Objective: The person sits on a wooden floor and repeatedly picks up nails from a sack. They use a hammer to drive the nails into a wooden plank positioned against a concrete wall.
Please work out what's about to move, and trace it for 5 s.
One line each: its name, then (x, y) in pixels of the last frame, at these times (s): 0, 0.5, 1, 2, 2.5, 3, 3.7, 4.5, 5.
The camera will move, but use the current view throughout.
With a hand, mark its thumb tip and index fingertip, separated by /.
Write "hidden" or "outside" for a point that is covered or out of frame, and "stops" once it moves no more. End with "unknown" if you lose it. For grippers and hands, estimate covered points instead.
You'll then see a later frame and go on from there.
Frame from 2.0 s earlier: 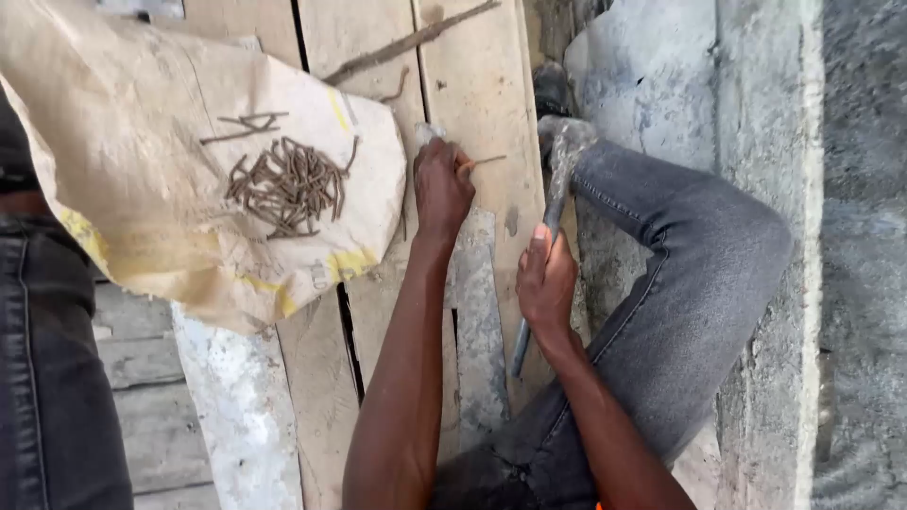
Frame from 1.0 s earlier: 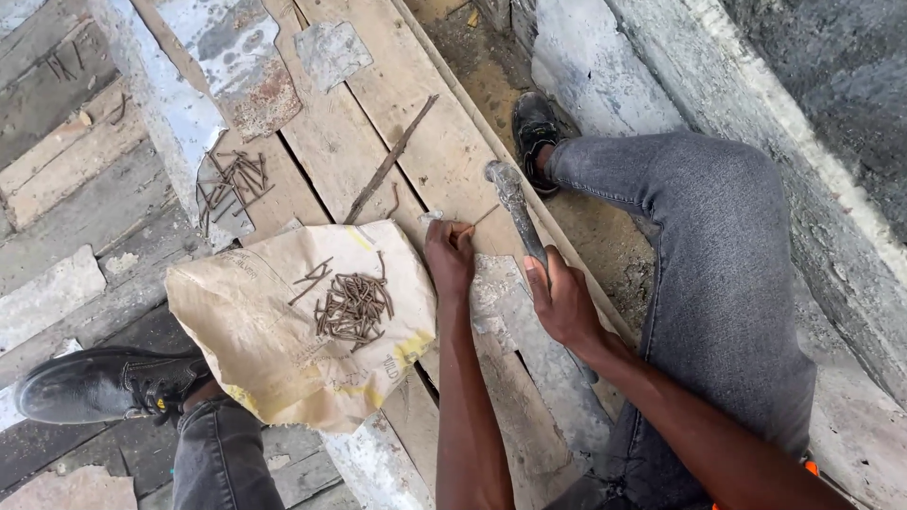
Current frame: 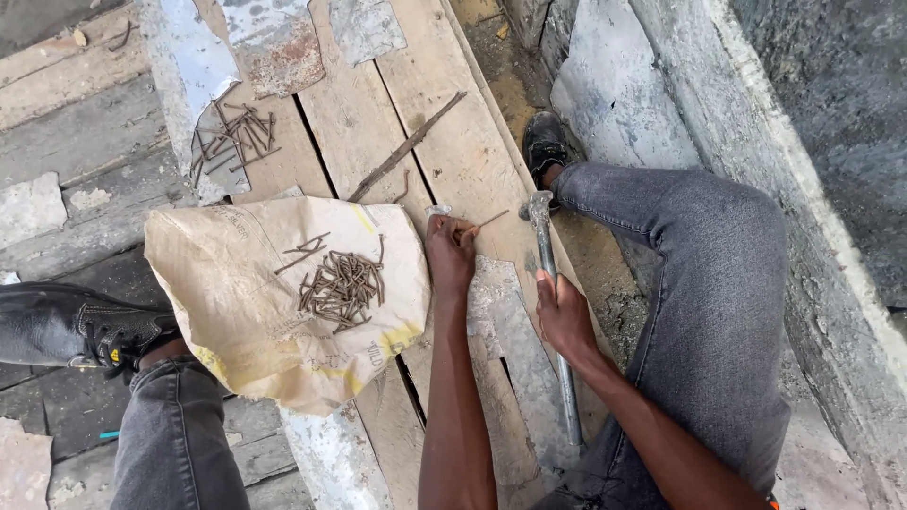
metal-handled hammer: (551, 290) (539, 283) (537, 284) (532, 286) (521, 293) (523, 292) (526, 291) (533, 288) (547, 278)
rusty nail: (299, 259) (299, 259) (299, 259) (299, 259) (299, 260) (298, 260) (289, 271) (481, 226) (498, 222)
left hand: (474, 228)/(469, 229) (463, 217)/(460, 223) (462, 217)/(460, 225) (196, 130)/(211, 142) (296, 231)/(292, 252) (276, 273)/(264, 274) (256, 288)/(257, 288) (465, 241)/(467, 240) (487, 234)/(484, 237)
right hand: (544, 275)/(545, 302) (533, 271)/(534, 299) (528, 267)/(528, 293) (520, 271)/(526, 297) (513, 266)/(518, 288) (513, 267)/(514, 286) (513, 267)/(513, 291) (520, 278)/(523, 302) (531, 269)/(538, 291)

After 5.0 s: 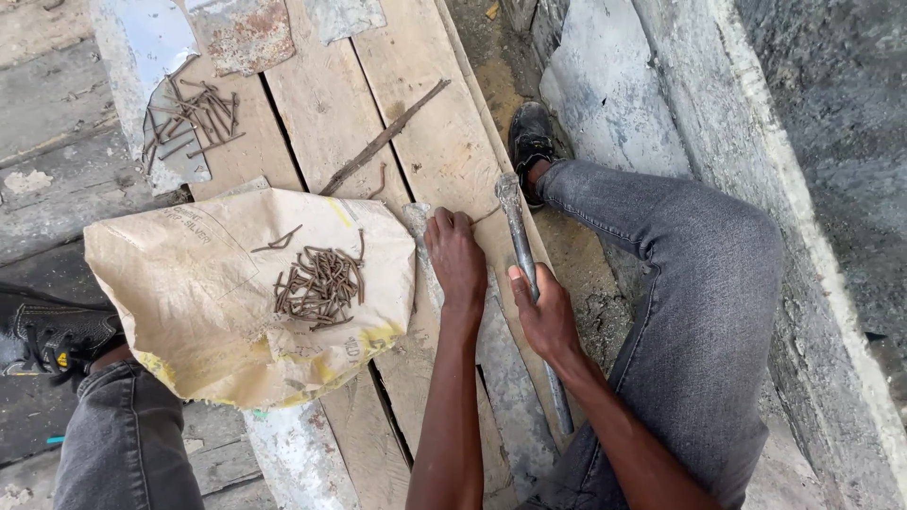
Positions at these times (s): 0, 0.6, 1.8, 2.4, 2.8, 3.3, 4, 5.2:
metal-handled hammer: (530, 280) (521, 289) (552, 284) (524, 262) (526, 303) (581, 216) (535, 294) (523, 284)
left hand: (471, 229)/(468, 232) (468, 228)/(464, 232) (463, 230)/(460, 233) (726, 302)/(726, 222) unknown
right hand: (515, 271)/(520, 293) (514, 276)/(507, 300) (550, 257)/(544, 286) (520, 275)/(520, 301) (514, 274)/(522, 301) (516, 273)/(526, 300) (528, 274)/(525, 302) (515, 271)/(517, 298)

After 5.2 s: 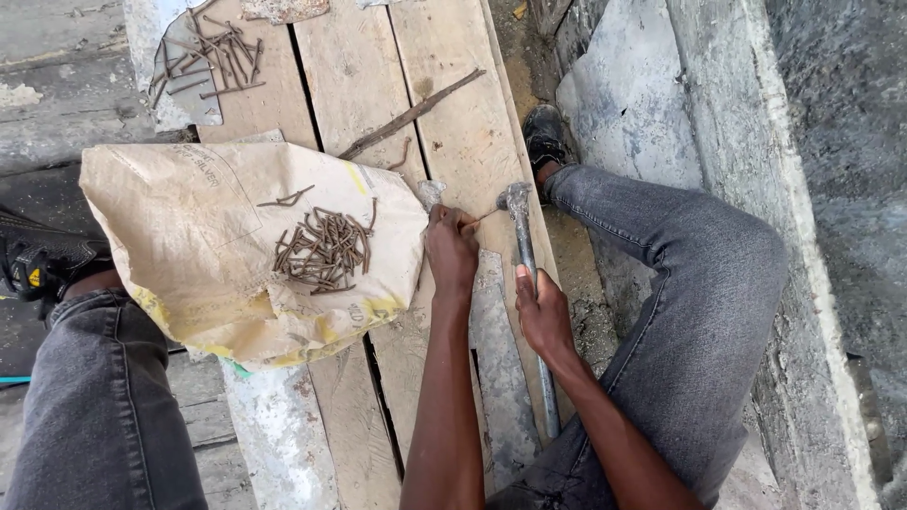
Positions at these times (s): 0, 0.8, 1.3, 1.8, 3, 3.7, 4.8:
metal-handled hammer: (531, 285) (557, 257) (528, 276) (532, 287) (542, 291) (528, 291) (518, 285)
right hand: (525, 270)/(523, 298) (551, 260)/(538, 287) (518, 265)/(524, 293) (529, 273)/(520, 300) (541, 274)/(529, 300) (524, 274)/(517, 303) (511, 276)/(511, 300)

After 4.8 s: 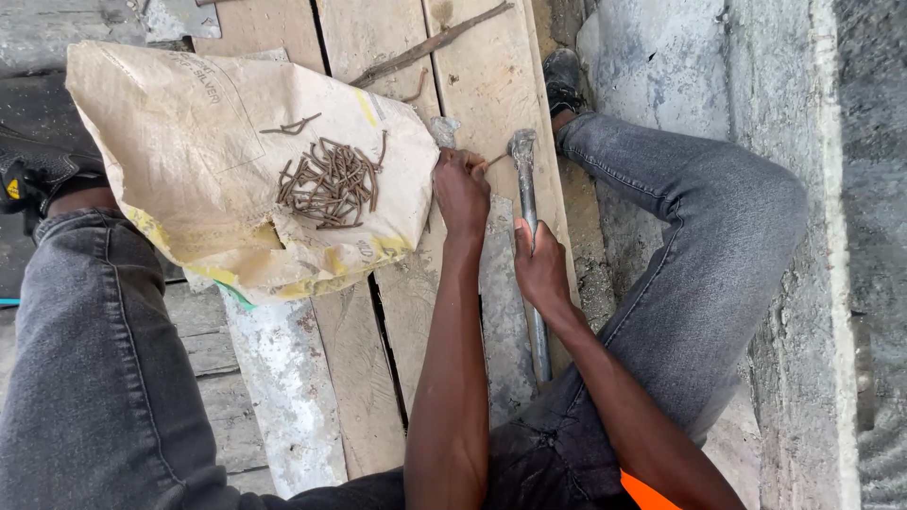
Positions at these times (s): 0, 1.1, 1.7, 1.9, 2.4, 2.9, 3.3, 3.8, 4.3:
metal-handled hammer: (531, 235) (550, 223) (569, 219) (565, 220) (532, 248) (563, 250) (538, 251) stops
rusty nail: (490, 162) (507, 162) (505, 161) (504, 161) (493, 172) (508, 155) (338, 27) hidden hidden
left hand: (484, 172)/(483, 170) (484, 183)/(488, 177) (479, 179)/(483, 173) (487, 180)/(483, 175) (482, 177)/(481, 176) (495, 162)/(490, 165) (334, 62)/(339, 61) (197, 6)/(205, 36) (293, 146)/(280, 152)
right hand: (525, 226)/(523, 250) (541, 221)/(532, 248) (564, 214)/(552, 241) (562, 220)/(548, 247) (525, 225)/(520, 251) (564, 220)/(555, 243) (531, 226)/(529, 250) stops

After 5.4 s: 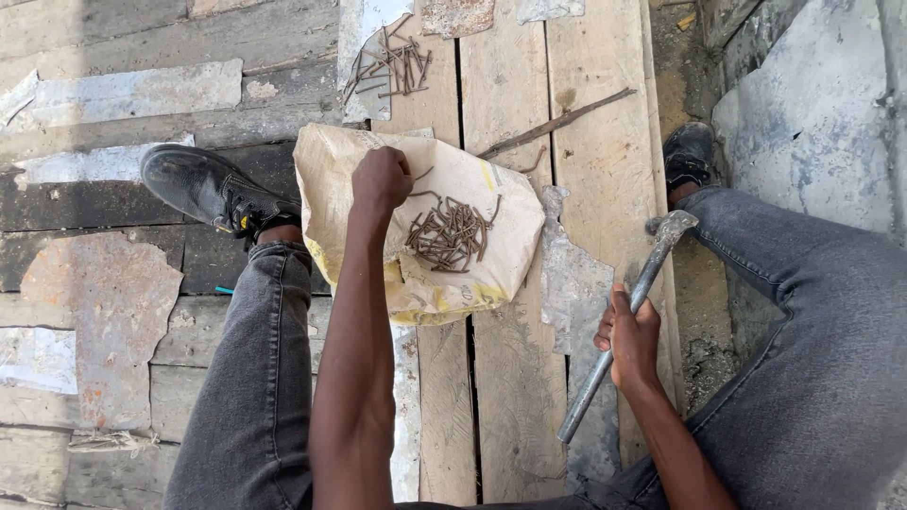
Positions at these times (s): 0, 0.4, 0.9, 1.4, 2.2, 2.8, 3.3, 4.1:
metal-handled hammer: (629, 307) (648, 314) (656, 312) (651, 310) (630, 301) (673, 274) (654, 278) (660, 276)
rusty bent nail: (421, 174) (600, 219) (620, 238) (617, 233) (601, 225) stops
left hand: (408, 181)/(410, 180) (587, 225)/(581, 227) (601, 249)/(599, 249) (599, 242)/(596, 241) (593, 232)/(590, 233) stops
right hand: (616, 288)/(617, 307) (635, 292)/(633, 315) (639, 293)/(635, 314) (642, 288)/(638, 310) (629, 285)/(613, 309) (666, 271)/(646, 298) (643, 278)/(629, 306) (648, 287)/(634, 311)

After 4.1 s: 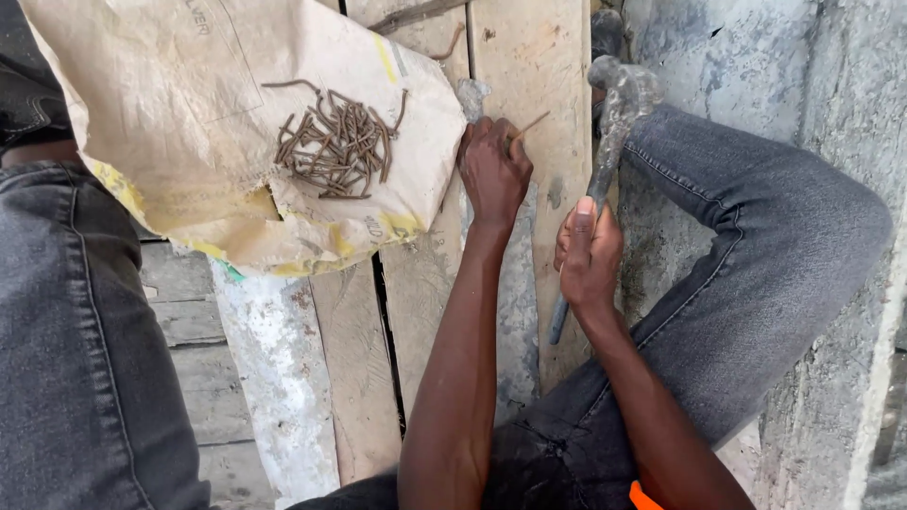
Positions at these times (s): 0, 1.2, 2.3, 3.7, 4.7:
metal-handled hammer: (597, 191) (561, 234) (553, 223) (603, 201) (580, 223)
right hand: (585, 204)/(566, 231) (560, 213)/(550, 244) (548, 211)/(538, 242) (585, 214)/(570, 240) (581, 209)/(566, 239)

